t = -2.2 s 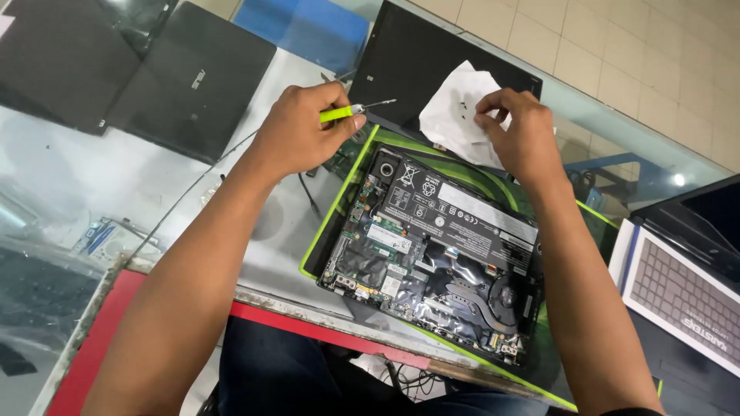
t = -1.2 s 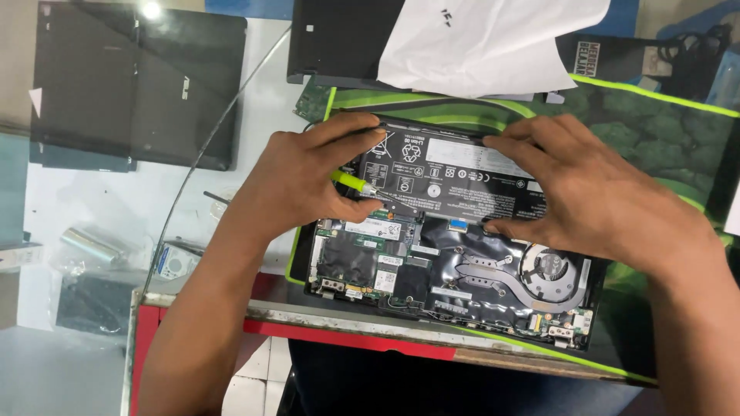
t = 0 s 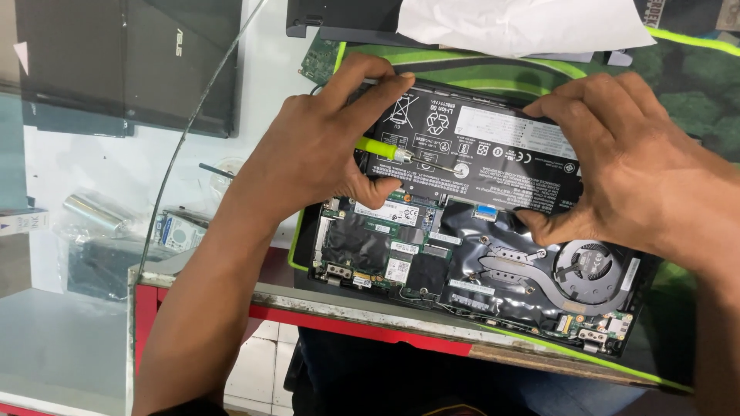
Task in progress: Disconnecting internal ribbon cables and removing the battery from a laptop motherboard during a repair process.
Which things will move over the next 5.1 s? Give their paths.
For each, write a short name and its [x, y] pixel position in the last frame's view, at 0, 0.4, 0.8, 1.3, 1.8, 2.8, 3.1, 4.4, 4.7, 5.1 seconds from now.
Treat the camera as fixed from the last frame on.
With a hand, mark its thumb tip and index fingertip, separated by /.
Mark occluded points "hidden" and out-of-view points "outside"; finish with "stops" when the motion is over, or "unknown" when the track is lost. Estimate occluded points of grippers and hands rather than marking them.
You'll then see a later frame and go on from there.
lime-green screwdriver: [393, 153] [400, 158] [399, 163] [377, 143] outside [280, 6] [308, 14] [312, 18] [308, 16] [315, 15]
flat black laptop battery: [474, 153] [476, 158] [478, 156] [466, 122] outside outside outside [202, 5] [193, 10] outside
left hand: [389, 177]/[403, 85] [390, 189]/[407, 92] [394, 181]/[405, 94] [385, 184]/[361, 58] [290, 23]/outside [296, 9]/[216, 8] [308, 26]/outside [313, 34]/[255, 10] [305, 24]/[252, 12] [315, 25]/[257, 18]
right hand: [520, 219]/[538, 109] [522, 223]/[540, 110] [527, 223]/[540, 111] [524, 198]/[538, 54] unknown

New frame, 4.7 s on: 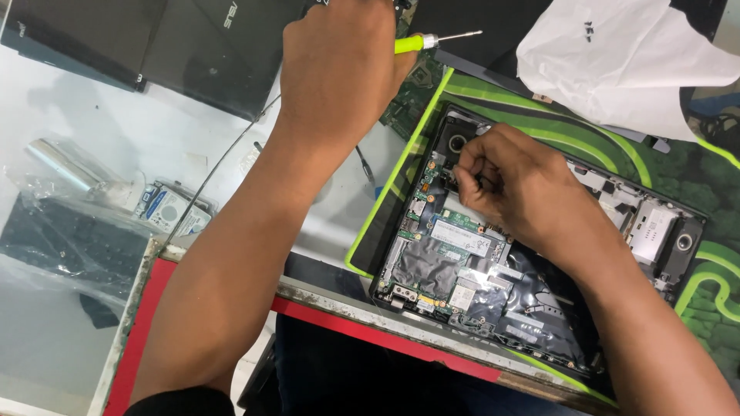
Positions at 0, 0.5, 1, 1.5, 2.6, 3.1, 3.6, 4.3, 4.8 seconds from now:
lime-green screwdriver: [421, 43] [420, 44] [414, 39] [400, 33] [483, 136] hidden hidden hidden hidden
flat black laptop battery: [314, 5] [400, 8] [390, 17] [384, 18] [371, 19] stops
left hand: [408, 49]/[376, 24] [412, 51]/[372, 30] [398, 51]/[372, 18] [389, 46]/[368, 8] [440, 125]/[451, 130] [388, 214]/[454, 205] [410, 231]/[466, 231] [455, 237]/[493, 222] [472, 243]/[524, 219]
right hand: [461, 178]/[465, 175] [456, 178]/[464, 175] [473, 165]/[475, 162] [495, 142]/[497, 132] [542, 161]/[531, 145] [470, 231]/[443, 222] [468, 240]/[451, 225] [449, 232]/[457, 234] [465, 216]/[446, 166]

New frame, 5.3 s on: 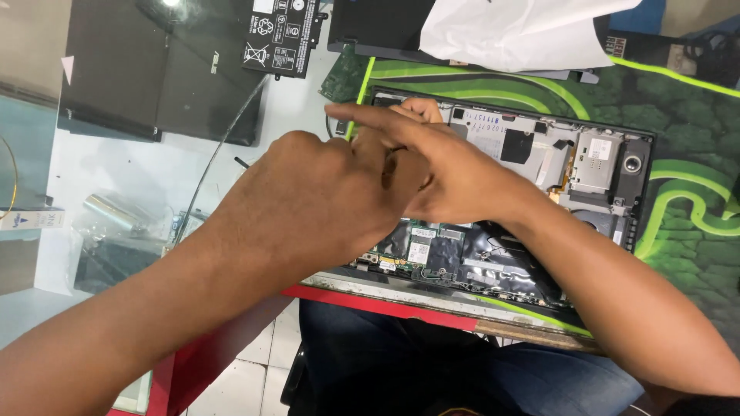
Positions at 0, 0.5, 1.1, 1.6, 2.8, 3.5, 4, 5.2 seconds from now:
lime-green screwdriver: hidden hidden [349, 177] [279, 107] [293, 89] [303, 88] [305, 82] [340, 166]
left hand: [374, 177]/[399, 157] [348, 193]/[402, 173] [341, 174]/[321, 177] [230, 89]/[244, 138] [284, 102]/[264, 121] [297, 104]/[272, 108] [294, 101]/[274, 104] [346, 210]/[387, 172]
right hand: [392, 189]/[341, 115] [406, 178]/[347, 149] [385, 203]/[380, 189] [500, 24]/[497, 11] [404, 206]/[417, 179] [405, 200]/[422, 180] [407, 196]/[420, 181] [402, 210]/[416, 186]

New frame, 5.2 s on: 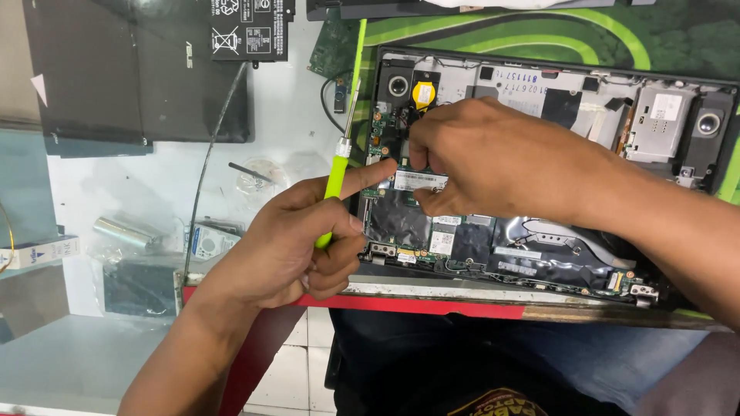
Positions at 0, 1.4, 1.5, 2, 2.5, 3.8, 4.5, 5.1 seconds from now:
lime-green screwdriver: [339, 169] [342, 144] [345, 147] [344, 144] [346, 145] hidden hidden hidden
M.2 SSD stick with white label: [423, 183] [420, 186] [423, 187] [419, 176] outside outside stops
left hand: [353, 222]/[394, 165] [372, 177]/[337, 189] [371, 179]/[342, 190] [373, 177]/[337, 187] [374, 178]/[344, 185] [299, 126]/[323, 102] [350, 126]/[388, 102] [371, 108]/[382, 91]
right hand: [418, 205]/[430, 173] [411, 202]/[426, 176] [409, 205]/[417, 172] [406, 196]/[415, 165] outside [367, 129]/[349, 125] [436, 106]/[434, 112] [420, 118]/[420, 119]

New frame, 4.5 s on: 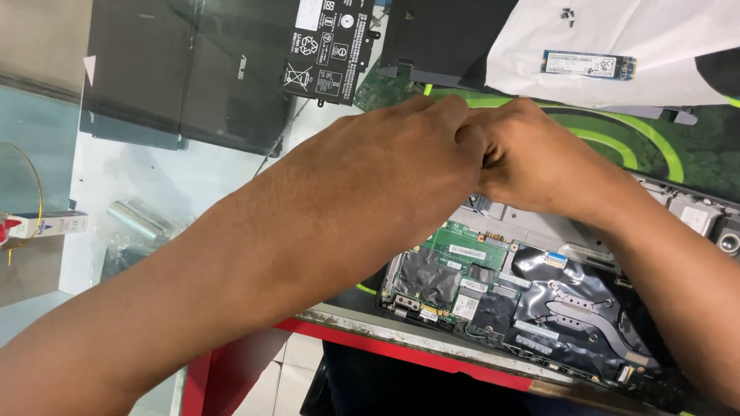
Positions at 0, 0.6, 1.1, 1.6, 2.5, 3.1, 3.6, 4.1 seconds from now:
lime-green screwdriver: hidden hidden hidden hidden [316, 149] [333, 166] hidden hidden
left hand: [410, 178]/[449, 163] [436, 168]/[450, 156] [443, 165]/[485, 138] [433, 156]/[456, 146] [301, 150]/[302, 162] [309, 177]/[309, 164] [390, 193]/[413, 171] [409, 218]/[443, 207]
right hand: [482, 168]/[480, 174] [466, 177]/[467, 178] [474, 152]/[437, 121] [461, 152]/[476, 166] [550, 30]/[559, 33] [581, 22]/[570, 24] [435, 205]/[417, 192] [466, 189]/[471, 196]

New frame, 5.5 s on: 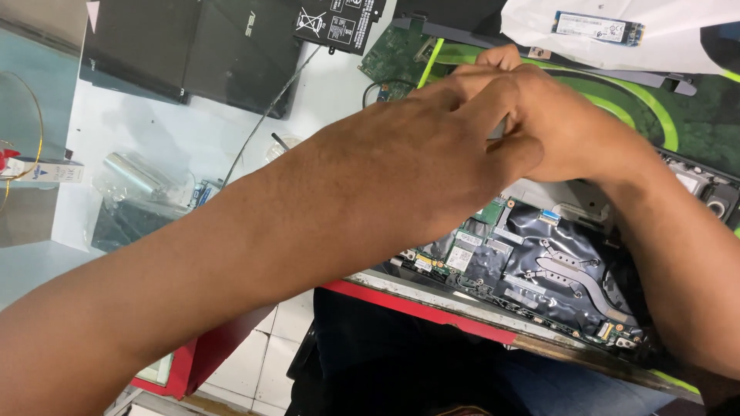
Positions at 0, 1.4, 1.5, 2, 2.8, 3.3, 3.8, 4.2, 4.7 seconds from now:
lime-green screwdriver: hidden [322, 151] [322, 152] [373, 187] hidden hidden hidden hidden hidden
left hand: [450, 156]/[485, 151] [316, 153]/[310, 146] [316, 154]/[310, 150] [351, 185]/[342, 194] [374, 200]/[399, 198] [396, 198]/[415, 231] [407, 214]/[419, 245] [381, 232]/[409, 270] [436, 202]/[461, 183]
right hand: [482, 135]/[433, 119] [611, 6]/[621, 13] [609, 4]/[623, 10] [589, 11]/[605, 14] [434, 193]/[429, 195] [448, 190]/[437, 194] [467, 177]/[460, 200] [449, 189]/[449, 207] [435, 176]/[429, 195]

